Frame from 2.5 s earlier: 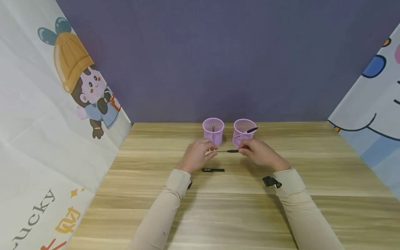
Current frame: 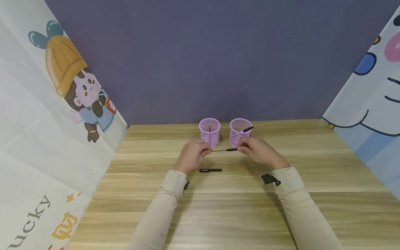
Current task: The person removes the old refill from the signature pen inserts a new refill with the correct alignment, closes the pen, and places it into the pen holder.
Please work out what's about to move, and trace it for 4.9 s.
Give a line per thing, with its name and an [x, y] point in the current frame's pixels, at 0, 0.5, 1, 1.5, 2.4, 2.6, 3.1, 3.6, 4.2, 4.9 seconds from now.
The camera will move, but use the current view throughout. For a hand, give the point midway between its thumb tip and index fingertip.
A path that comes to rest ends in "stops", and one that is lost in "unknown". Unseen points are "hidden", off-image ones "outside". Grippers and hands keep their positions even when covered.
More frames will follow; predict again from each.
thin pen refill: [221, 151] [219, 150] [218, 149] [217, 149] [216, 151] [216, 153] [215, 155] [213, 158] [211, 160] [211, 161]
left hand: [213, 152] [212, 152] [210, 151] [209, 151] [208, 153] [208, 154] [207, 156] [206, 159] [204, 162] [202, 161]

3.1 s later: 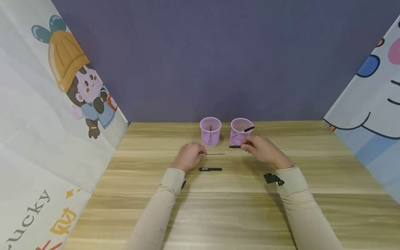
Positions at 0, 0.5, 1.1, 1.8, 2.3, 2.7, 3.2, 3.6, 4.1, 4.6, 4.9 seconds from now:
thin pen refill: [215, 154] [213, 157] [211, 159] stops
left hand: [208, 155] [206, 158] [204, 161] [202, 160] [204, 160] [205, 152] [204, 137] [211, 126] stops

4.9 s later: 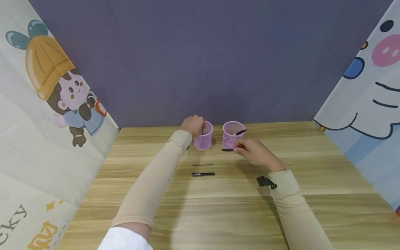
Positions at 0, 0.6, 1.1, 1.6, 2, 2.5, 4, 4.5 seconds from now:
thin pen refill: [202, 134] [201, 128] [193, 126] [186, 130] [183, 139] [193, 147] [200, 150] [203, 152]
left hand: [203, 128] [202, 124] [188, 117] [181, 129] [183, 140] [188, 147] [192, 151] [195, 153]

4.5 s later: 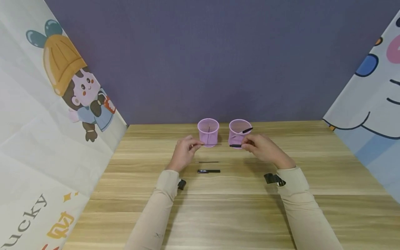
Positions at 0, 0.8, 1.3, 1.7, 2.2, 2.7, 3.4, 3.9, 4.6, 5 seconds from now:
black pen grip section: [236, 146] [234, 147] [234, 147] [233, 147] [231, 149] [229, 150] [228, 150] [228, 151] [229, 150] [233, 148]
thin pen refill: [211, 144] [213, 146] [217, 146] [219, 147] [220, 148] [219, 149] [220, 150] [222, 151] [224, 151] [228, 148]
left hand: [204, 145] [207, 147] [209, 148] [211, 149] [211, 150] [210, 150] [212, 153] [213, 154] [214, 153] [211, 162]

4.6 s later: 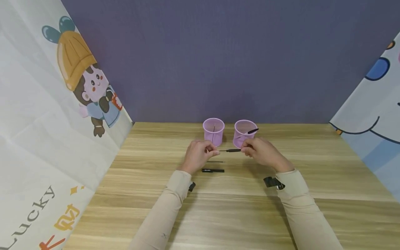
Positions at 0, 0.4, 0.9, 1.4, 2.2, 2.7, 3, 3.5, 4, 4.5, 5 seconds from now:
black pen grip section: [234, 150] [238, 148] [239, 146] [242, 145] [243, 145] [243, 145] [241, 146] [239, 147] [236, 149] [233, 150] [232, 151]
black pen barrel: [213, 170] [213, 170] [213, 170] [215, 170] [215, 162] [211, 153] [209, 150] [209, 150] [212, 151] stops
thin pen refill: [229, 151] [233, 148] [234, 146] [236, 145] [237, 144] [237, 145] [235, 147] [234, 147] [231, 150] [227, 151] hidden
left hand: [219, 152] [216, 161] [212, 171] [212, 173] [212, 165] [207, 156] [206, 153] [206, 152] [208, 153] stops
right hand: [246, 151] [251, 149] [253, 148] [255, 146] [256, 146] [256, 147] [254, 148] [252, 148] [249, 150] [246, 151] [244, 151]

